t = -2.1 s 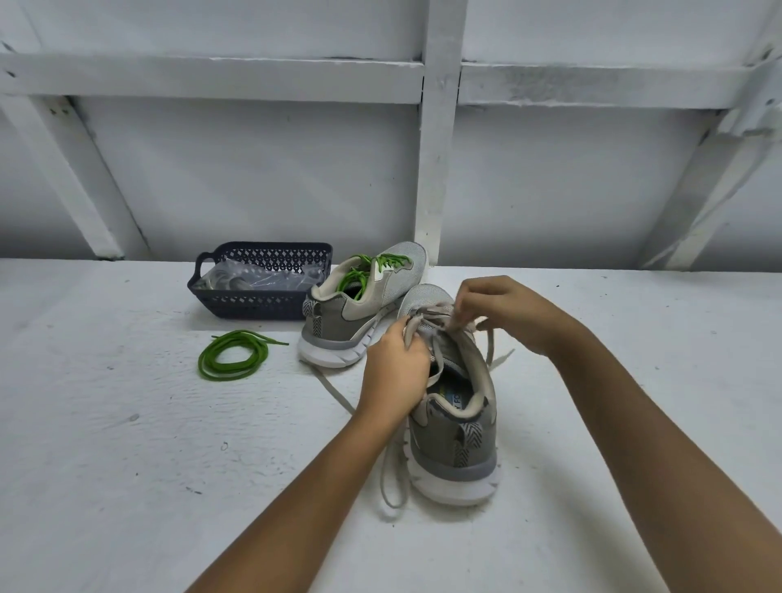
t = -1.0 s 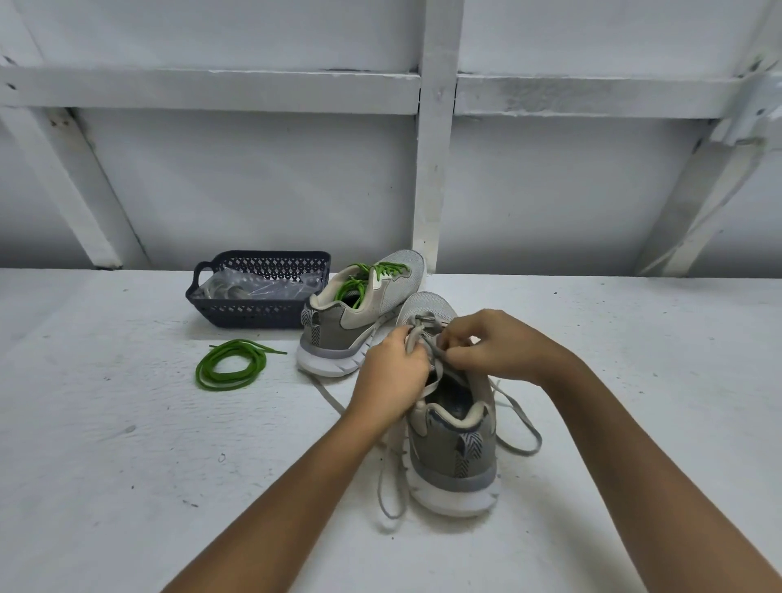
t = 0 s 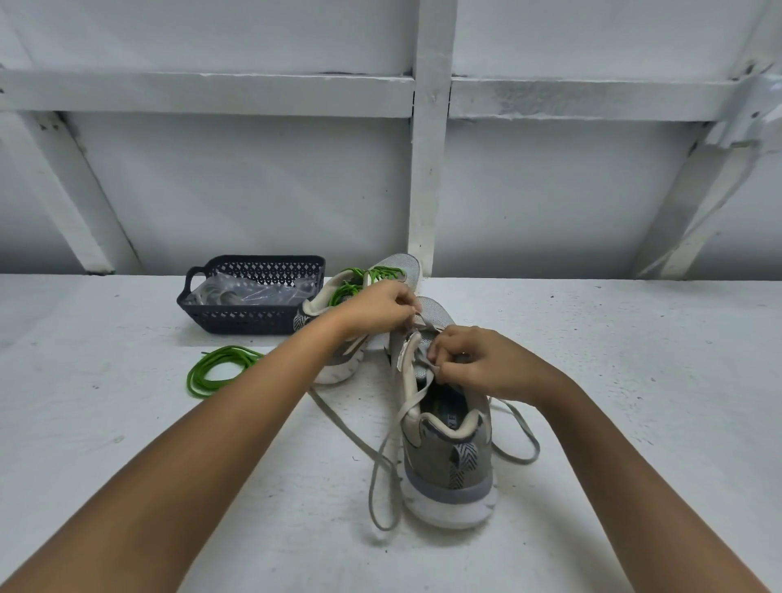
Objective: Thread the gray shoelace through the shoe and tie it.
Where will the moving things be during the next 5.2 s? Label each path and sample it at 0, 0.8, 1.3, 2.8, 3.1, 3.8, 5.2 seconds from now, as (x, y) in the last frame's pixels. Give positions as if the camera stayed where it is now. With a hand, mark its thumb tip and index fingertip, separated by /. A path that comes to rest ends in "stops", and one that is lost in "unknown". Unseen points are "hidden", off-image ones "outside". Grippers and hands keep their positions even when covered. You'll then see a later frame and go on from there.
gray shoelace: (424, 342) (422, 341) (422, 337) (432, 357) (431, 349) (436, 318) (432, 319)
left hand: (411, 312)/(420, 315) (413, 321)/(414, 331) (403, 305)/(403, 309) (398, 334)/(403, 343) (392, 329)/(396, 337) (397, 243)/(411, 248) (439, 343)/(441, 336)
right hand: (438, 371)/(443, 382) (433, 367)/(438, 377) (432, 366)/(434, 372) (472, 406)/(481, 413) (459, 365)/(467, 381) (439, 266)/(413, 292) (457, 331)/(455, 326)

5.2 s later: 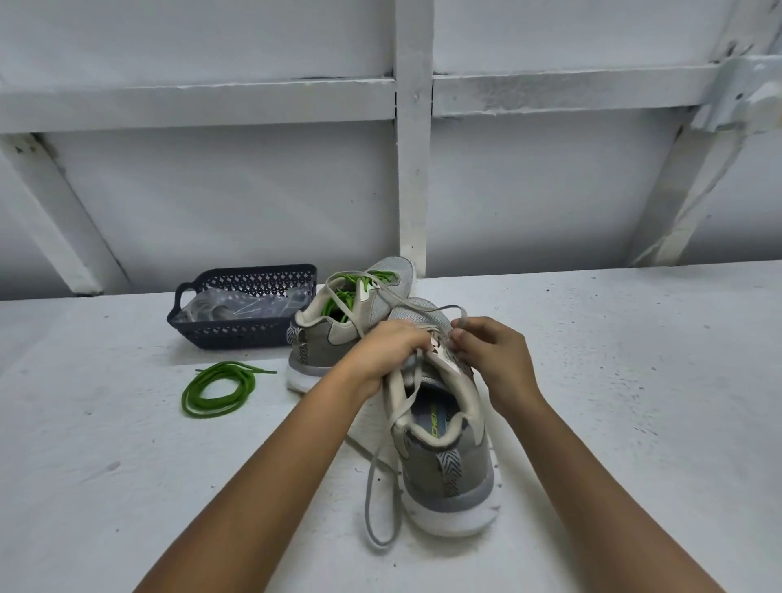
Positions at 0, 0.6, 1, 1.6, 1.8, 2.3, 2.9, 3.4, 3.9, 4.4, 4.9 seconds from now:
gray shoelace: (428, 323) (431, 324) (441, 325) (419, 332) (419, 341) (446, 334) (417, 354) (422, 356) (423, 353) (423, 354) (423, 361)
left hand: (436, 347)/(438, 339) (444, 345)/(437, 356) (435, 335)/(431, 330) (312, 280)/(315, 291) (261, 295)/(254, 304) (423, 334)/(421, 329) (397, 380)/(394, 392) (405, 391)/(406, 402) (388, 389)/(394, 401) (407, 414)/(407, 426) (431, 468)/(424, 484)
right hand: (454, 333)/(452, 328) (451, 337)/(446, 329) (445, 338)/(441, 341) (461, 334)/(463, 342) (469, 333)/(468, 341) (467, 333)/(462, 333) (454, 339)/(452, 339) (444, 340)/(460, 338) (455, 328)/(452, 323) (447, 335)/(452, 336) (452, 335)/(448, 331)

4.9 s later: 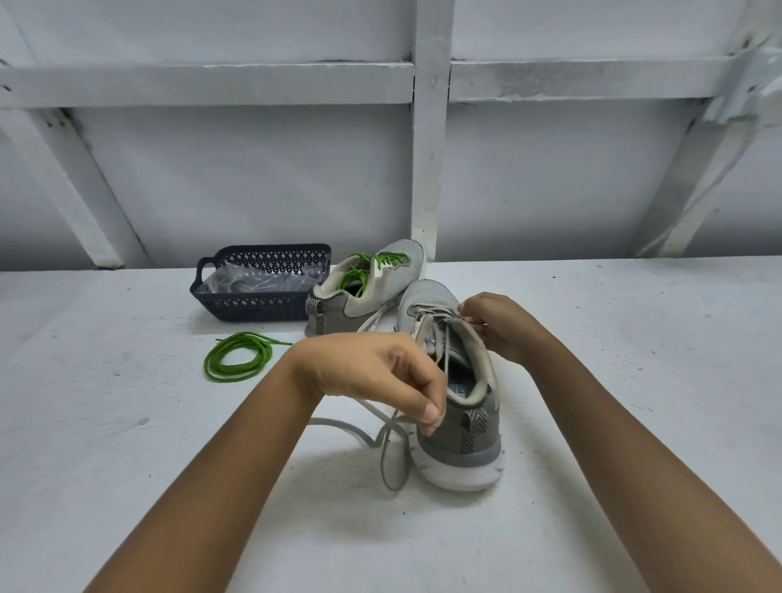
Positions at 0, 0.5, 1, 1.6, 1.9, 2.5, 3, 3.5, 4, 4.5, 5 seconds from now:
gray shoelace: (437, 325) (434, 329) (427, 316) (400, 287) (428, 312) (423, 305) (408, 302) (425, 309) (427, 310) (427, 310) (433, 314)
left hand: (442, 421)/(436, 434) (428, 377)/(407, 367) (394, 278)/(394, 269) (381, 223)/(395, 203) (411, 268)/(405, 254) (390, 305)/(403, 315) (385, 315)/(393, 307) (410, 306)/(411, 302) (412, 305)/(413, 305) (424, 300)/(416, 337) (419, 337)/(412, 301)
right hand: (461, 313)/(457, 309) (461, 313)/(458, 311) (460, 283)/(454, 296) (393, 261)/(389, 286) (444, 213)/(437, 226) (458, 212)/(449, 221) (421, 300)/(451, 320) (426, 321)/(426, 323) (426, 320)/(423, 323) (425, 325)/(423, 330) (473, 285)/(468, 289)

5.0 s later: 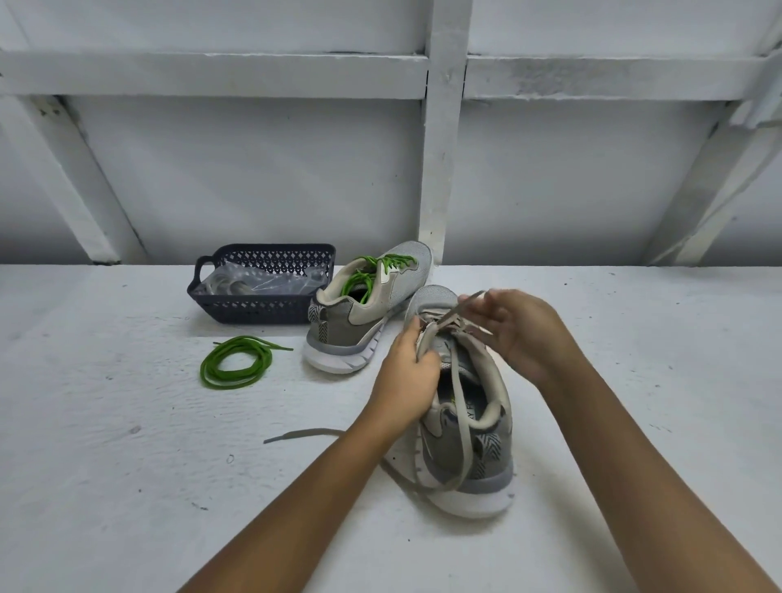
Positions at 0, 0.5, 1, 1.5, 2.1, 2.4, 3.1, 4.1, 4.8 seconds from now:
gray shoelace: (442, 323) (454, 326) (449, 331) (447, 332) (444, 335) (444, 335) (468, 306) (443, 316) (450, 308)
left hand: (427, 348)/(420, 308) (425, 347)/(423, 313) (424, 346)/(431, 315) (426, 348)/(429, 318) (425, 346)/(428, 316) (424, 347)/(430, 318) (496, 326)/(478, 315) (417, 261)/(411, 289) (453, 341)/(466, 338)
right hand: (485, 294)/(480, 299) (477, 307)/(477, 322) (457, 315)/(465, 327) (447, 306)/(452, 327) (446, 360)/(461, 371) (453, 375)/(464, 383) (447, 236)/(440, 234) (481, 299)/(469, 294) (482, 317)/(479, 314)

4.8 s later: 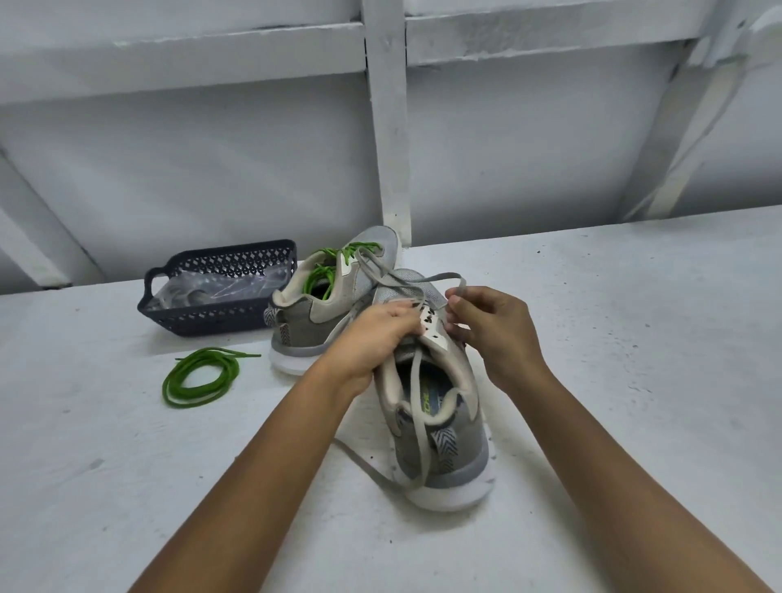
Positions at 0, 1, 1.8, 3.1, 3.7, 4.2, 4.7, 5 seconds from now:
gray shoelace: (419, 293) (422, 293) (419, 294) (428, 304) (416, 313) (435, 309) (412, 323) (417, 322)
left hand: (423, 329)/(435, 324) (422, 330)/(437, 326) (421, 330)/(434, 326) (416, 307)/(416, 311) (277, 272)/(284, 290) (419, 310)/(418, 309) (364, 365)/(362, 371) (371, 360)/(368, 373)
right hand: (449, 300)/(445, 297) (446, 302)/(438, 295) (442, 304)/(432, 296) (440, 308)/(442, 309) (456, 307)/(451, 309) (449, 300)/(445, 301) (433, 315)/(438, 314) (437, 311)/(446, 307)

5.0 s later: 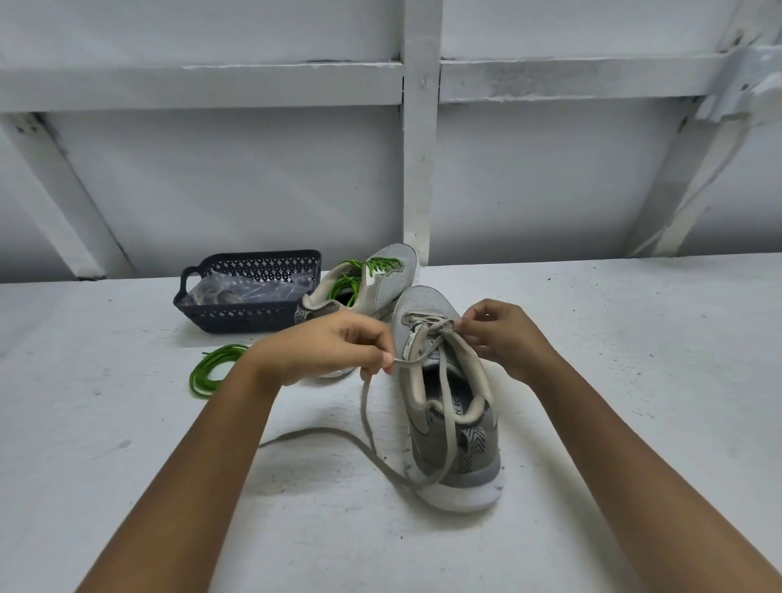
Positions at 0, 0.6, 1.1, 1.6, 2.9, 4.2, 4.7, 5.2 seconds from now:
gray shoelace: (434, 334) (445, 332) (444, 333) (446, 335) (431, 332) (430, 315) (414, 319) (419, 321)
left hand: (396, 362)/(392, 374) (441, 329)/(430, 319) (436, 338)/(432, 338) (450, 345)/(449, 352) (424, 338)/(395, 362) (412, 300)/(427, 310) (388, 302)/(394, 297) (404, 310)/(409, 305)
right hand: (453, 325)/(462, 322) (451, 325)/(457, 326) (451, 316)/(449, 321) (454, 318)/(452, 317) (455, 318)/(450, 321) (445, 227)/(440, 242) (427, 294)/(439, 323) (427, 333)/(424, 338)

